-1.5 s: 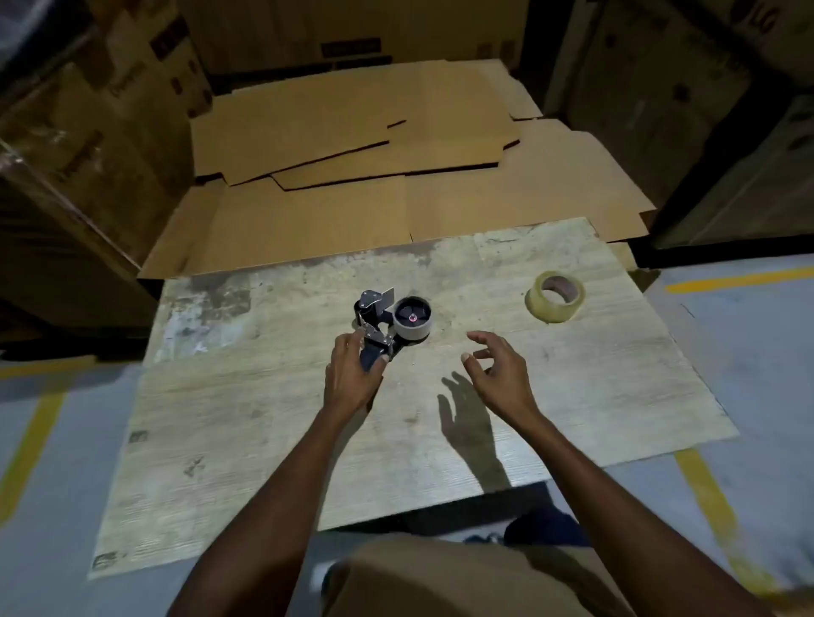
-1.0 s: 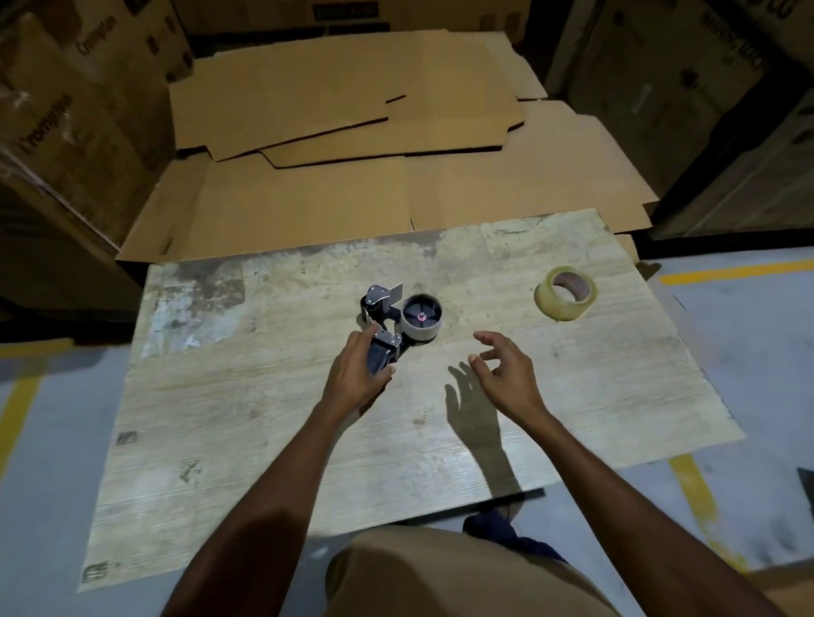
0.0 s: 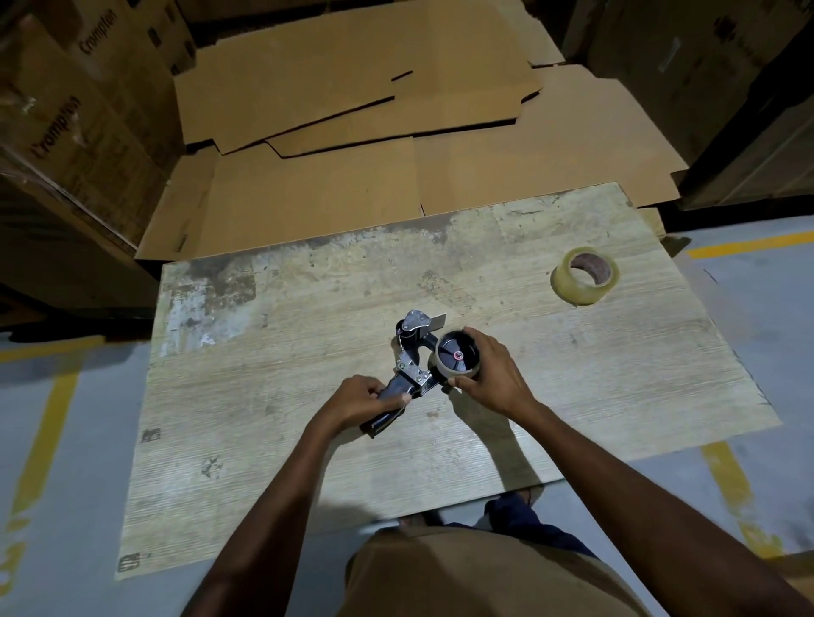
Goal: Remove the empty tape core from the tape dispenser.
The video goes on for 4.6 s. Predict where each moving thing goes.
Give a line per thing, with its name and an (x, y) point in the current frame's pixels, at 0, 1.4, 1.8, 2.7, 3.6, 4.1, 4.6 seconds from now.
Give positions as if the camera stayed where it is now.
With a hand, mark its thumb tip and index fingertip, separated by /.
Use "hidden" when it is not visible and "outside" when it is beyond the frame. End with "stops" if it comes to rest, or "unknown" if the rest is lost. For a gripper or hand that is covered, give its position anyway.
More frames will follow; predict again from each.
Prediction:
black handheld tape dispenser: (422, 364) (451, 356) (479, 339) (485, 308) (496, 361) (454, 350) (459, 349)
empty cardboard tape core: (457, 355) (476, 329) (489, 313) (492, 267) (467, 292) (454, 305) (460, 306)
left hand: (410, 394)/(377, 406) (406, 338)/(409, 329) (429, 312)/(433, 307) (414, 312)/(419, 310) (455, 271)/(460, 264) (424, 295)/(435, 275) (423, 269)/(447, 280)
right hand: (451, 382)/(465, 331) (470, 351)/(445, 382) (501, 334)/(479, 375) (503, 324)/(513, 347) (515, 346)/(482, 394) (489, 339)/(479, 381) (492, 340)/(485, 385)

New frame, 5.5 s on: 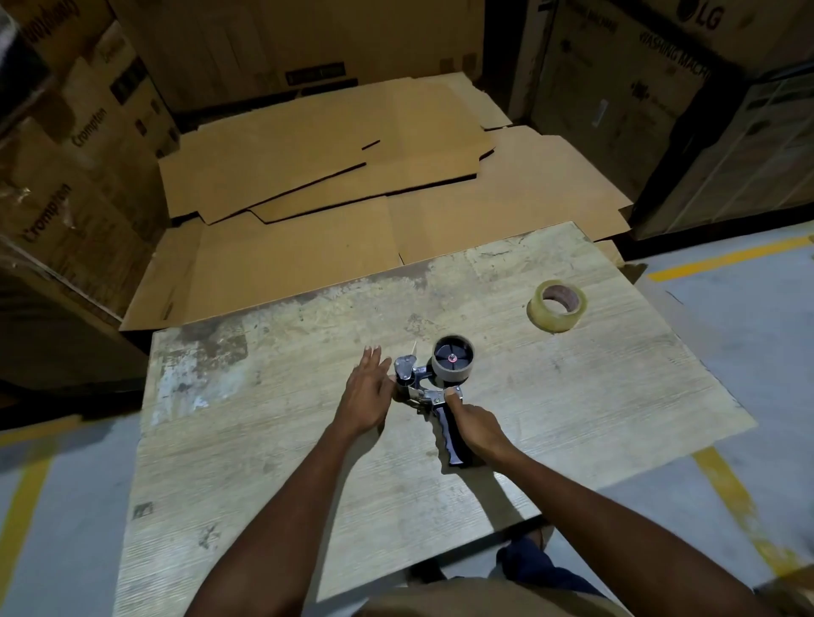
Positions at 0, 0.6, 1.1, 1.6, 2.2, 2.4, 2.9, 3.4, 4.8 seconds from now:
black handheld tape dispenser: (435, 388) (440, 391) (450, 397) (447, 382) (449, 385) (449, 384) (452, 384) stops
empty cardboard tape core: (452, 359) (452, 358) (483, 377) (480, 380) (478, 387) (478, 387) (480, 385) (478, 385) (484, 378)
left hand: (389, 376)/(387, 357) (453, 402)/(400, 363) (457, 429)/(433, 350) (430, 401)/(408, 383) (445, 394)/(422, 402) (437, 365)/(418, 405) (444, 350)/(425, 340) (452, 334)/(434, 379) (446, 332)/(435, 376)
right hand: (450, 387)/(462, 430) (491, 387)/(497, 356) (493, 400)/(494, 356) (476, 403)/(483, 358) (470, 412)/(471, 357) (469, 409)/(473, 359) (476, 407)/(470, 361) (469, 408)/(468, 360) (469, 395)/(484, 354)

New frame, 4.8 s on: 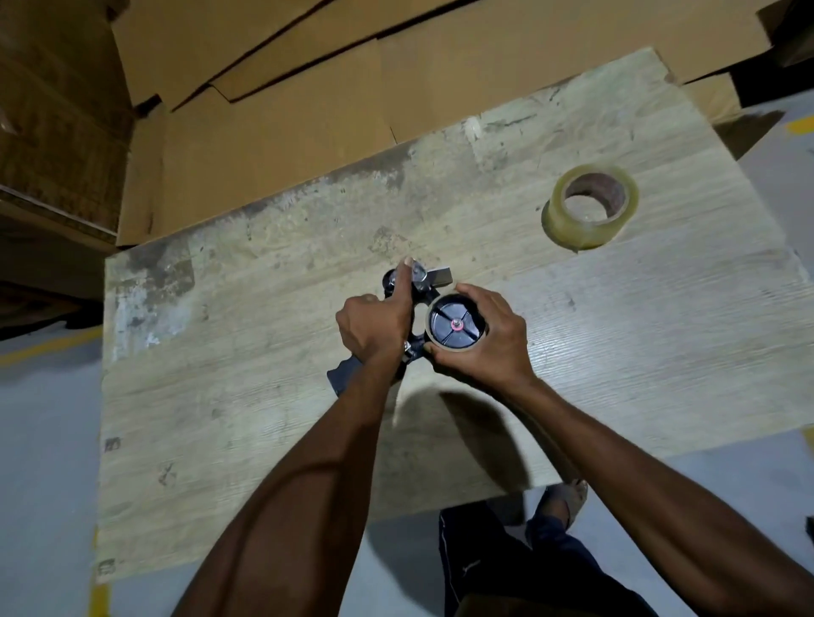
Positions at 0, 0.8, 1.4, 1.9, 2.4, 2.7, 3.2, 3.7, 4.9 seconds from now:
black handheld tape dispenser: (417, 328) (418, 325) (419, 324) (419, 334) (424, 331) (425, 337) (425, 342) (418, 345) (427, 334)
empty cardboard tape core: (455, 323) (453, 322) (455, 323) (457, 323) (458, 326) (460, 336) (462, 342) (456, 338) (638, 287)
left hand: (403, 260)/(394, 317) (399, 256)/(388, 318) (398, 257)/(390, 316) (404, 267)/(390, 332) (407, 266)/(390, 328) (414, 269)/(386, 329) (418, 272)/(386, 329) (417, 270)/(392, 329) (394, 269)/(387, 327)
right hand: (430, 347)/(458, 290) (426, 341)/(451, 289) (427, 345)/(463, 285) (430, 343)/(460, 291) (435, 347)/(458, 298) (443, 360)/(455, 305) (450, 371)/(452, 306) (437, 366)/(468, 315) (591, 310)/(657, 261)

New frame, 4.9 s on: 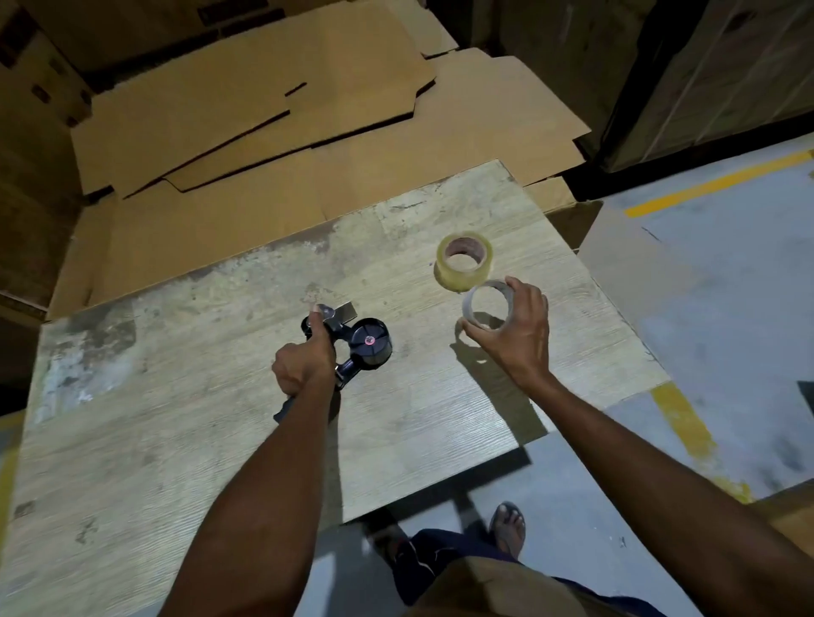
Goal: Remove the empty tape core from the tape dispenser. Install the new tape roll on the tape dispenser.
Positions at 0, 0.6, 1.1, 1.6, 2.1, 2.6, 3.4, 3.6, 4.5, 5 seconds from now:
black handheld tape dispenser: (342, 355) (343, 355) (338, 353) (326, 354) (314, 372) stops
empty cardboard tape core: (488, 308) (488, 328) stops
yellowish clear tape roll: (463, 261) (463, 261) (456, 259) (427, 270) (375, 305) (361, 315) (368, 292) (370, 294) (369, 306) (368, 320)
left hand: (316, 308)/(314, 359) (315, 308)/(309, 361) (311, 306)/(312, 361) (304, 300)/(298, 353) (351, 286)/(346, 310) (332, 288)/(334, 298) (316, 291)/(321, 288) (332, 325)/(325, 294) (320, 315)/(325, 304) (317, 319)/(318, 321)
right hand: (462, 328)/(502, 292) (466, 307)/(514, 260) (447, 280)/(472, 213) (406, 293)/(451, 230) (351, 330)/(401, 261) (371, 291)/(374, 310) (375, 291)/(395, 292) (374, 292)/(394, 292) (388, 298)/(389, 307) (388, 314)/(388, 327)

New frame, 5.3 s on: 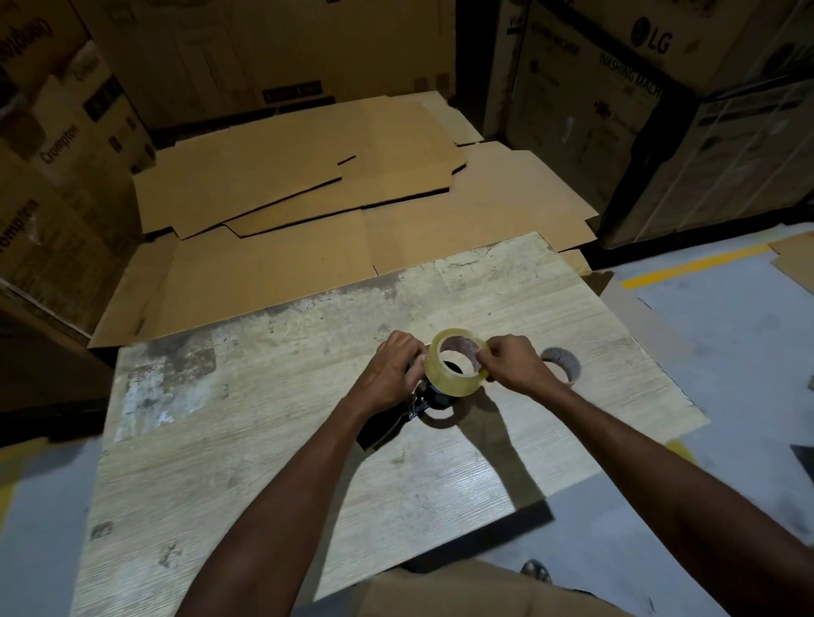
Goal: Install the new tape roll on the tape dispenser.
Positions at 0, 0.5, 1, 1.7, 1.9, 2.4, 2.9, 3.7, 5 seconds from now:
black handheld tape dispenser: (412, 405) (404, 391) (403, 392) (406, 390) (409, 389) (410, 387) (411, 388) (411, 385) (404, 391)
yellowish clear tape roll: (457, 361) (446, 373) (444, 373) (445, 374) (446, 375) (443, 371) (444, 373) (443, 381) (443, 383)
left hand: (424, 356)/(421, 361) (380, 376)/(387, 379) (386, 381)/(387, 374) (414, 356)/(391, 351) (422, 359)/(391, 351) (423, 359)/(393, 350) (423, 365)/(391, 351) (421, 363)/(394, 350) (379, 402)/(372, 420)
right hand: (480, 349)/(489, 369) (460, 354)/(475, 374) (452, 365)/(466, 336) (471, 355)/(473, 360) (470, 361)/(481, 366) (461, 349)/(485, 347) (462, 351)/(490, 364) (462, 361)/(484, 365) (440, 394)/(455, 353)

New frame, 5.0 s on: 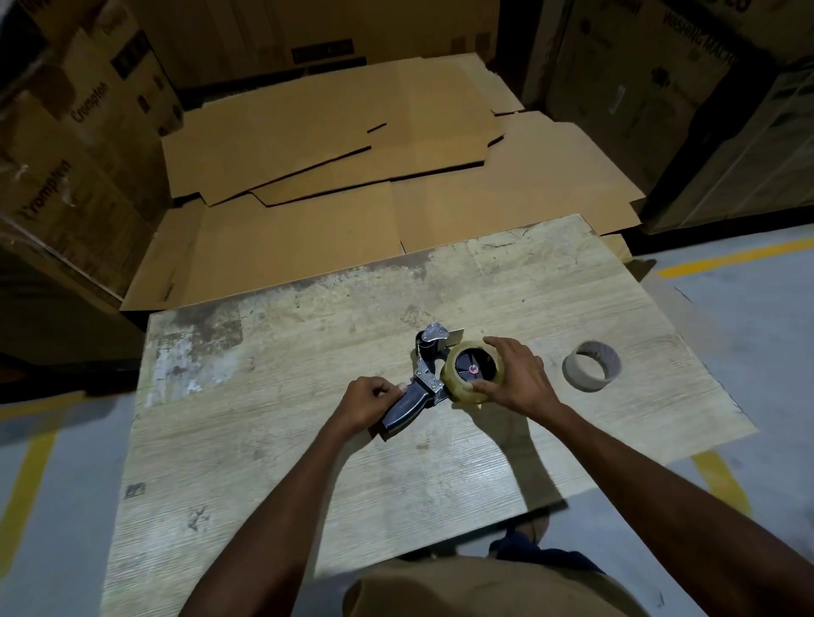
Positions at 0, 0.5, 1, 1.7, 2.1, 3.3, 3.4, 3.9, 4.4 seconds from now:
black handheld tape dispenser: (432, 378) (431, 377) (439, 373) (472, 366) (469, 360) (479, 338) (479, 336) (476, 353) (448, 378)
yellowish clear tape roll: (473, 371) (473, 373) (479, 371) (486, 342) (475, 337) (474, 323) (474, 323) (496, 337) (478, 358)
left hand: (405, 387)/(397, 404) (382, 374)/(379, 372) (340, 374)/(338, 368) (393, 340)/(392, 333) (439, 325)/(453, 311) (455, 288)/(461, 287) (453, 285)/(456, 281) (412, 317)/(412, 301) (391, 367)/(388, 351)
right hand: (469, 383)/(487, 342) (437, 386)/(434, 422) (437, 371)/(420, 388) (496, 349)/(460, 382) (485, 342)/(455, 375) (503, 320)/(472, 357) (503, 323)/(473, 358) (485, 344)/(457, 377) (446, 377)/(429, 420)

